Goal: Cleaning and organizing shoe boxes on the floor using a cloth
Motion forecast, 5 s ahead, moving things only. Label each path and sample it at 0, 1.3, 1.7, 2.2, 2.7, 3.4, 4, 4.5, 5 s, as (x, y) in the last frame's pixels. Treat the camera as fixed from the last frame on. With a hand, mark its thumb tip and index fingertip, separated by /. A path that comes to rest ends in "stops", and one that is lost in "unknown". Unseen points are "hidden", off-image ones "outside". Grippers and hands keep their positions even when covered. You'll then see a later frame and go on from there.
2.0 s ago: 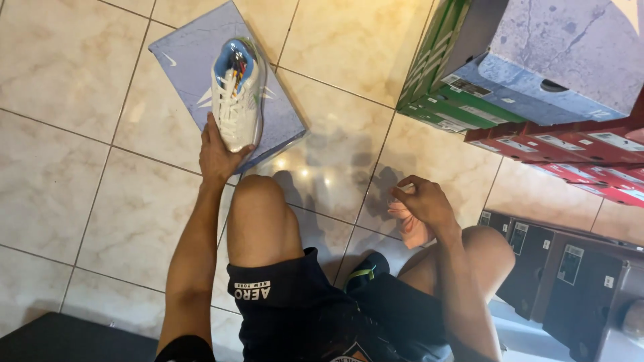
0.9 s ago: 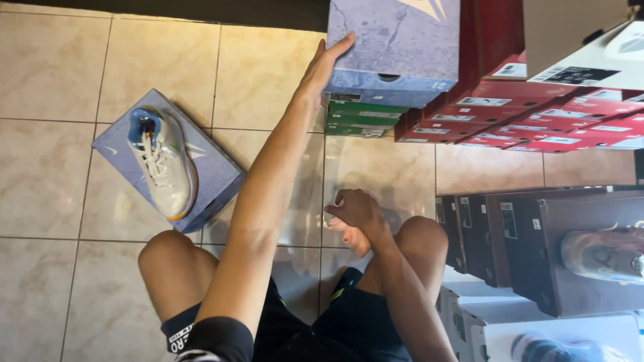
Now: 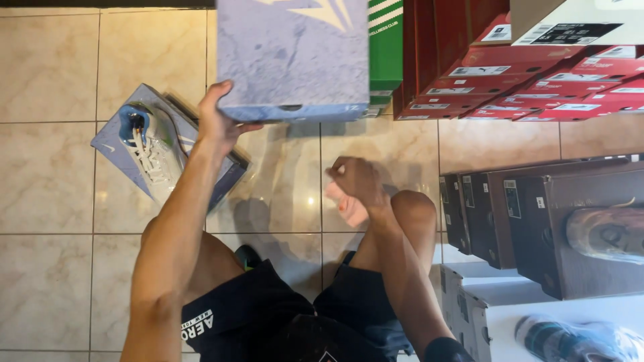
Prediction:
purple Nike shoe box: (166, 151) (166, 151) (166, 151) (177, 157) (160, 141) (150, 114) (154, 102) (131, 95) (97, 88)
purple Nike shoe box: (293, 56) (242, 107) (237, 76) (242, 59) (254, 93) (241, 109) (217, 78) (194, 81) (194, 81)
pink cloth: (346, 204) (302, 163) (304, 164) (309, 158) (312, 172) (297, 189) (281, 165) (294, 185) (401, 137)
green Adidas shoe box: (385, 45) (385, 45) (385, 45) (385, 45) (385, 45) (385, 45) (385, 45) (385, 45) (411, 55)
left hand: (228, 75)/(239, 82) (209, 146)/(207, 128) (213, 196)/(224, 196) (215, 201)/(228, 204) (172, 188)/(178, 198) (158, 160)/(163, 170) (161, 151)/(162, 161) (151, 141)/(166, 159) (225, 137)/(224, 122)
right hand: (331, 172)/(333, 172) (321, 131)/(307, 130) (322, 134)/(308, 130) (334, 126)/(314, 126) (321, 145)/(319, 143) (308, 164)/(304, 164) (287, 135)/(287, 142) (280, 157)/(293, 151) (436, 100)/(421, 112)

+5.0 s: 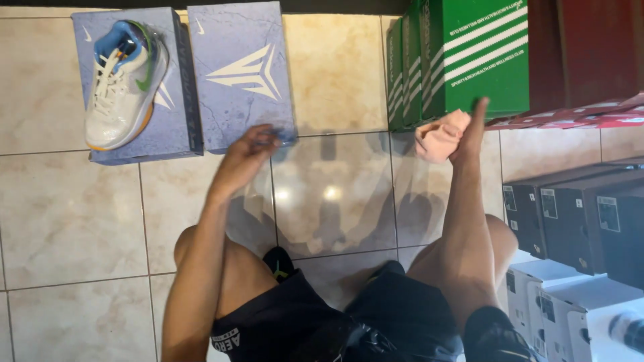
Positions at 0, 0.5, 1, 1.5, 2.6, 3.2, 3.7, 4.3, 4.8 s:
pink cloth: (441, 137) (436, 135) (427, 145) (391, 180) (251, 129) (389, 165) (401, 133) (393, 150) (373, 169)
green Adidas shoe box: (481, 58) (482, 72) (474, 71) (418, 95) (254, 76) (240, 70) stops
green Adidas shoe box: (412, 68) (412, 68) (412, 68) (412, 68) (412, 68) (412, 68) (442, 80) (433, 76) (407, 89)
left hand: (279, 145)/(271, 127) (304, 161)/(293, 146) (300, 157)/(289, 144) (295, 155)/(281, 141) (263, 141)/(249, 143) (269, 147)/(251, 139) (270, 149)/(253, 139) (273, 154)/(255, 141) (277, 153)/(259, 142)
right hand: (484, 100)/(460, 110) (468, 94)/(463, 118) (459, 112)/(449, 129) (416, 143)/(398, 143) (237, 104)/(254, 124) (404, 130)/(392, 141) (427, 98)/(415, 110) (422, 120)/(405, 127) (399, 140)/(387, 148)

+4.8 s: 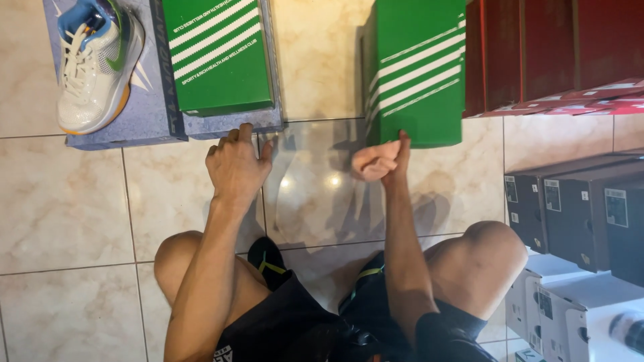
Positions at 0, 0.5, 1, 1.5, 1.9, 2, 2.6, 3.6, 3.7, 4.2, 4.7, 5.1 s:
pink cloth: (375, 161) (328, 150) (314, 134) (401, 134) (389, 127) (391, 125) (374, 159) (326, 206) (338, 226) (363, 243) (357, 238) (376, 230)
green Adidas shoe box: (217, 55) (217, 55) (217, 55) (217, 55) (217, 55) (217, 55) (223, 60) (279, 146) (296, 167) (334, 200) (325, 201) (323, 222)
green Adidas shoe box: (417, 74) (343, 71) (328, 60) (327, 83) stops
left hand: (269, 146)/(249, 133) (277, 150)/(257, 134) (277, 153)/(257, 136) (278, 153)/(259, 136) (287, 150)/(268, 133) (287, 151)/(269, 134) (202, 73)/(183, 102) (268, 198)/(247, 201) (287, 218)/(264, 220) (323, 244)/(312, 243) (322, 239)/(308, 241) (350, 266)/(330, 253)
right hand: (405, 131)/(392, 139) (344, 116)/(336, 125) (318, 97)/(316, 112) (428, 102)/(412, 111) (412, 98)/(408, 109) (413, 96)/(408, 110) (385, 123)/(376, 135) (295, 178)/(309, 152) (314, 201)/(325, 176) (344, 223)/(355, 204) (338, 217)/(351, 193) (357, 200)/(367, 198)

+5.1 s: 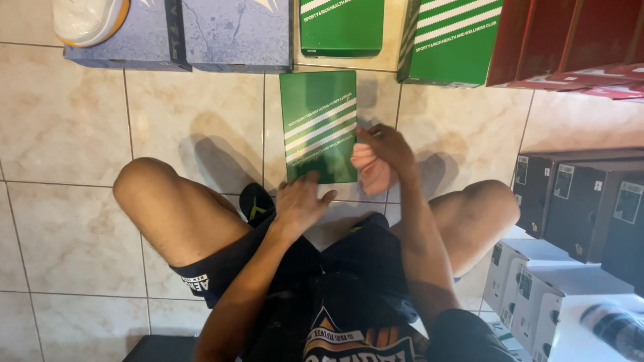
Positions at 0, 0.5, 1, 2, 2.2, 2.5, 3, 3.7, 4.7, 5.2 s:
pink cloth: (371, 169) (380, 132) (385, 116) (388, 127) (394, 125) (394, 124) (409, 122) (423, 120) (430, 112) (429, 99)
left hand: (337, 192)/(320, 180) (402, 248)/(426, 225) (413, 255)/(428, 231) (283, 169)/(276, 150) (293, 172)/(288, 153) (313, 179)/(298, 137) (287, 169)/(303, 132) (345, 172)/(323, 129) (347, 177)/(328, 141) (299, 145)/(281, 149)
right hand: (357, 132)/(368, 137) (393, 125)/(387, 112) (401, 94)/(383, 95) (397, 114)/(395, 99) (398, 103)/(396, 97) (429, 88)/(410, 96) (440, 89)/(425, 83) (456, 91)/(448, 89) (473, 92)/(450, 85) (453, 100)/(443, 83)

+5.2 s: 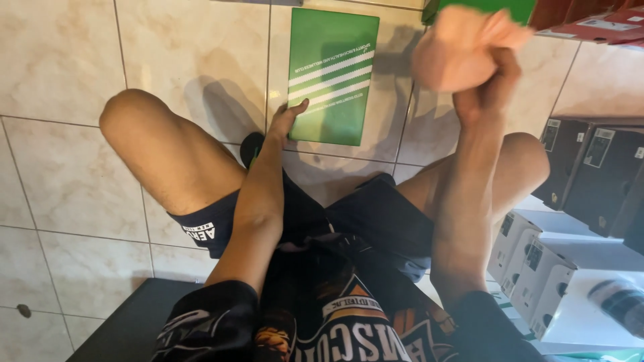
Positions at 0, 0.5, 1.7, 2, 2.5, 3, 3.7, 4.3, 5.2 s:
pink cloth: (461, 50) (373, 140) (360, 55) (396, 63) (434, 107) (430, 112) (538, 32) (510, 37) (495, 83)
green Adidas shoe box: (331, 77) (338, 95) hidden (325, 4) (334, 75) (325, 70) (332, 127) stops
green Adidas shoe box: (483, 8) (483, 8) (483, 8) (483, 8) (483, 8) (483, 8) (483, 8) outside outside
left hand: (306, 101)/(286, 105) (315, 101)/(302, 100) (317, 48)/outside (301, 35)/(287, 1) (300, 85)/(294, 80) (288, 81)/(281, 73) (375, 42)/(375, 18) outside (456, 10)/outside
right hand: (490, 51)/(481, 30) (356, 118)/(370, 102) (332, 89)/(349, 17) (393, 58)/(396, 37) (417, 105)/(435, 95) (419, 102)/(430, 101) (543, 12)/outside (504, 15)/(525, 11) (484, 57)/(491, 42)

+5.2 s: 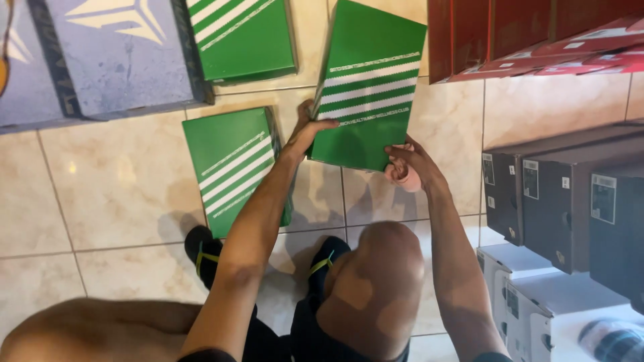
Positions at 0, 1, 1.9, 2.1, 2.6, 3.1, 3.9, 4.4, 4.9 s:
pink cloth: (404, 171) (390, 178) (259, 210) (302, 152) (394, 132) (340, 136) (206, 171) (362, 166) (377, 142)
green Adidas shoe box: (368, 88) (71, 231) outside outside (114, 294) (149, 231) (103, 338) outside outside
left hand: (345, 125)/(319, 107) (147, 183)/(134, 144) (242, 232)/(166, 164) (240, 235)/(172, 167) (206, 215)/(191, 153) (203, 187)/(200, 155) (214, 223)/(201, 171) (127, 198)/(155, 195) (142, 219)/(164, 188)
right hand: (385, 154)/(392, 135) (422, 137)/(389, 127) (241, 213)/(271, 140) (292, 160)/(348, 101) (402, 125)/(398, 104) (340, 135)/(346, 99) (192, 160)/(167, 122) (335, 183)/(342, 160) (362, 151)/(348, 161)

